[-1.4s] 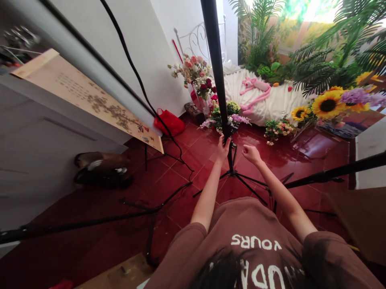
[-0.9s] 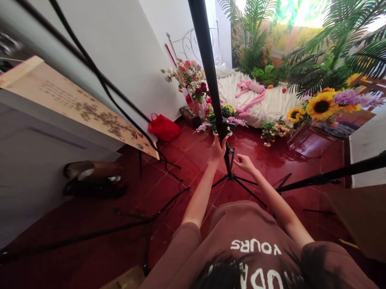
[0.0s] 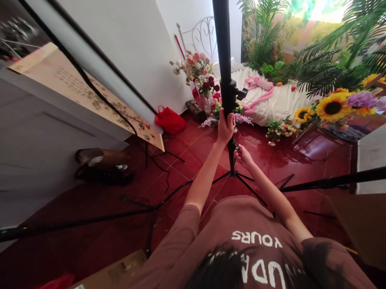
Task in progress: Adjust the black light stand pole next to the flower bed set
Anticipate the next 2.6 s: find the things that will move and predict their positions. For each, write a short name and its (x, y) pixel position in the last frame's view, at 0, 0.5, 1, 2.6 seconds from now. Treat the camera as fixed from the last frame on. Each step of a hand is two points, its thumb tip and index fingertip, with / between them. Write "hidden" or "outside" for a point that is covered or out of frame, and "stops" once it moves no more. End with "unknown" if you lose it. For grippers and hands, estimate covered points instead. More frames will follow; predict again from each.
black light stand pole: (229, 100) (229, 101) (229, 103) (220, 101)
left hand: (231, 115)/(232, 111) (230, 114)/(232, 112) (233, 128)/(233, 127) (304, 165)/(304, 160)
right hand: (239, 144)/(237, 152) (237, 146)/(238, 152) (236, 147)/(236, 153) (301, 189)/(297, 190)

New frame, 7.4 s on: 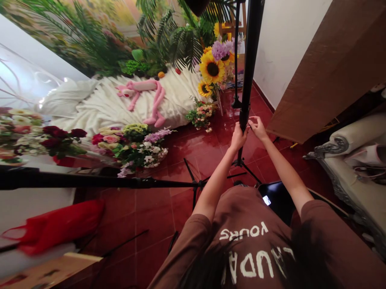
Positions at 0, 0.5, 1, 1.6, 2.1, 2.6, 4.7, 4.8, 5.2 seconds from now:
black light stand pole: (103, 181) (103, 181) (103, 181) (103, 181) (35, 164) (13, 166) (38, 180) (37, 180) (41, 177)
black light stand with lamp head: (247, 92) (247, 90) (247, 91) (242, 121) stops
left hand: (249, 127)/(244, 123) (249, 127)/(245, 124) (249, 129)/(244, 124) (169, 176)/(172, 179) (103, 187)/(121, 174) unknown

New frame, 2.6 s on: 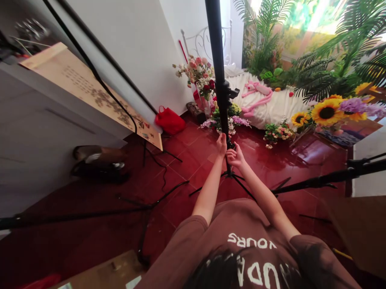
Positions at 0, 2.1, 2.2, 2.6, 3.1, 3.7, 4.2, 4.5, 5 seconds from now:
black light stand pole: (223, 100) (223, 111) (223, 111) (223, 111) (223, 115) (224, 117) (231, 130) stops
black light stand with lamp head: (338, 177) (338, 177) (338, 177) (338, 177) (338, 177) (338, 177) (338, 177) (338, 177) (379, 158)
right hand: (234, 144)/(237, 153) (224, 138)/(230, 131) (227, 143)/(234, 136) (229, 143)/(236, 144) (230, 145)/(234, 144) (237, 152)/(238, 150) (277, 184)/(279, 186) (307, 200)/(308, 200) (334, 184)/(331, 188)

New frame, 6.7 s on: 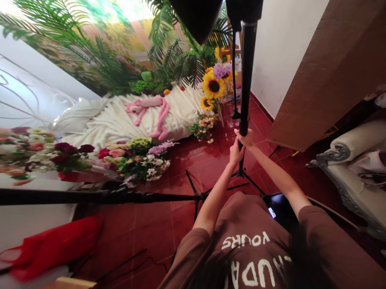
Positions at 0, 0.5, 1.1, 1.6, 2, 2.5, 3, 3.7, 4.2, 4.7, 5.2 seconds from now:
black light stand pole: (109, 197) (109, 197) (109, 197) (109, 197) (109, 197) (109, 197) (109, 197) (41, 191) (43, 194) (41, 195) (14, 202)
left hand: (245, 145)/(241, 138) (246, 137)/(245, 135) (246, 140)/(244, 137) (247, 140)/(244, 136) (247, 140)/(244, 136) (238, 151)/(238, 148) unknown
right hand: (234, 129)/(237, 135) (230, 99)/(233, 108) (254, 139)/(249, 135) (251, 134)/(250, 132) (249, 136)/(250, 136) (252, 138)/(252, 139) (218, 176)/(219, 175) (150, 190)/(157, 199) (142, 203)/(157, 195) (124, 207)/(129, 198) (59, 223)/(85, 208)

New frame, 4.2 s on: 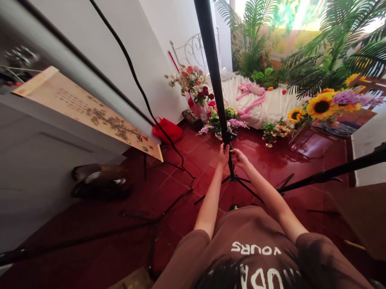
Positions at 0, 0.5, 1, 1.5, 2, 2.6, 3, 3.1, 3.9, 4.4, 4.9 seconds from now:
black light stand pole: (221, 112) (221, 112) (220, 109) (218, 102) (220, 108) (220, 110) (221, 112) (237, 134) stops
left hand: (228, 146)/(228, 146) (227, 145)/(229, 144) (226, 144)/(228, 144) (225, 141)/(230, 143) (225, 141)/(230, 143) (225, 142)/(230, 143) (226, 147)/(228, 147) (228, 157)/(228, 156) (313, 171)/(312, 171) (347, 170)/(344, 175) (345, 169)/(340, 176)
right hand: (230, 150)/(237, 154) (224, 144)/(227, 142) (211, 129)/(219, 130) (208, 118)/(216, 120) (229, 147)/(234, 157) (232, 149)/(238, 152) (237, 150)/(235, 154) (243, 156)/(241, 159) (323, 207)/(320, 206) (342, 176)/(334, 180) (341, 180)/(336, 180)

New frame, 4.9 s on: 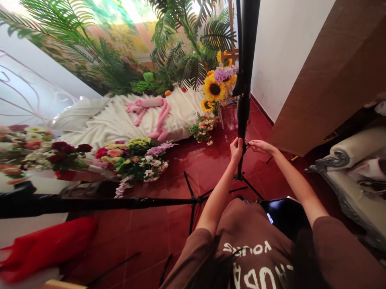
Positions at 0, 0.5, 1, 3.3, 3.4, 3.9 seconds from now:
black light stand with lamp head: (244, 103) (244, 102) (242, 103) (243, 108) (243, 109) (245, 112)
left hand: (240, 138)/(246, 143) (240, 138)/(246, 143) (240, 138)/(246, 143) (228, 137)/(244, 136) (228, 138)/(245, 137) (229, 152)/(239, 148)
right hand: (249, 144)/(248, 145) (251, 147)/(248, 139) (251, 147)/(245, 138) (229, 139)/(231, 124) (231, 139)/(233, 124) (250, 158)/(254, 143)

